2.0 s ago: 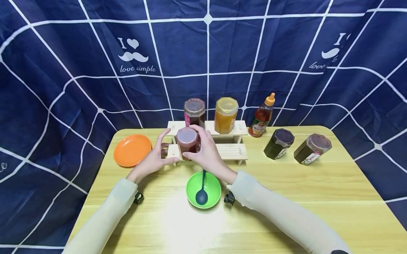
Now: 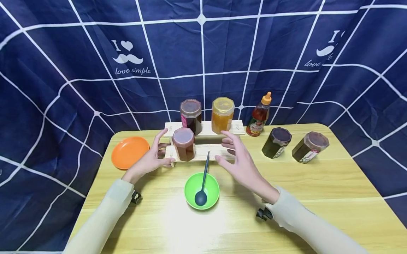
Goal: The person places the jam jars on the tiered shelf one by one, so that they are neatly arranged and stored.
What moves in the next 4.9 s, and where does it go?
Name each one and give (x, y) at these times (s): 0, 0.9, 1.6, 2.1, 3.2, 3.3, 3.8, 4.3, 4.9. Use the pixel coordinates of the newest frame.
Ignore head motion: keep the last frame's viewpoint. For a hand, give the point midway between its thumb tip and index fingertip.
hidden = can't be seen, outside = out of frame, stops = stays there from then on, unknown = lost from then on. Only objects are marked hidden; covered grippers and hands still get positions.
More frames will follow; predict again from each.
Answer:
dark brown jam jar with pink and white label: (310, 147) (310, 147) (310, 147) (310, 147) (310, 147) (310, 147) (311, 150) (315, 154) (309, 155)
right hand: (225, 144) (282, 146) (334, 139) (342, 142) (323, 144) (322, 144) (321, 145) (324, 150) (317, 152)

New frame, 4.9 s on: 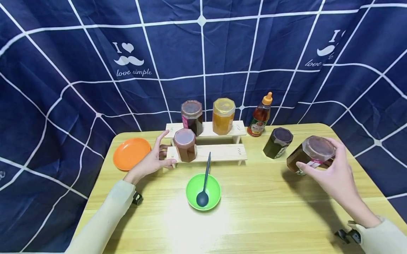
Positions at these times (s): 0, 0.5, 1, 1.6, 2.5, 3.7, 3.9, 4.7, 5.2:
dark brown jam jar with pink and white label: (310, 155) (290, 152) (266, 147) (241, 143) (220, 143) (211, 143) stops
right hand: (319, 152) (297, 150) (272, 143) (246, 141) (225, 140) (222, 142) (228, 144) (287, 145) (298, 142)

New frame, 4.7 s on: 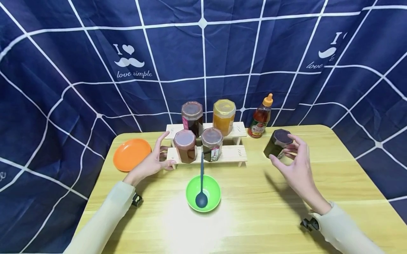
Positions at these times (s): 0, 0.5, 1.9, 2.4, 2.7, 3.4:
blackish purple jam jar: (279, 144) (279, 144) (278, 146) (280, 150) (278, 150) (260, 149)
right hand: (287, 147) (298, 144) (287, 140) (288, 144) (286, 144) (268, 144)

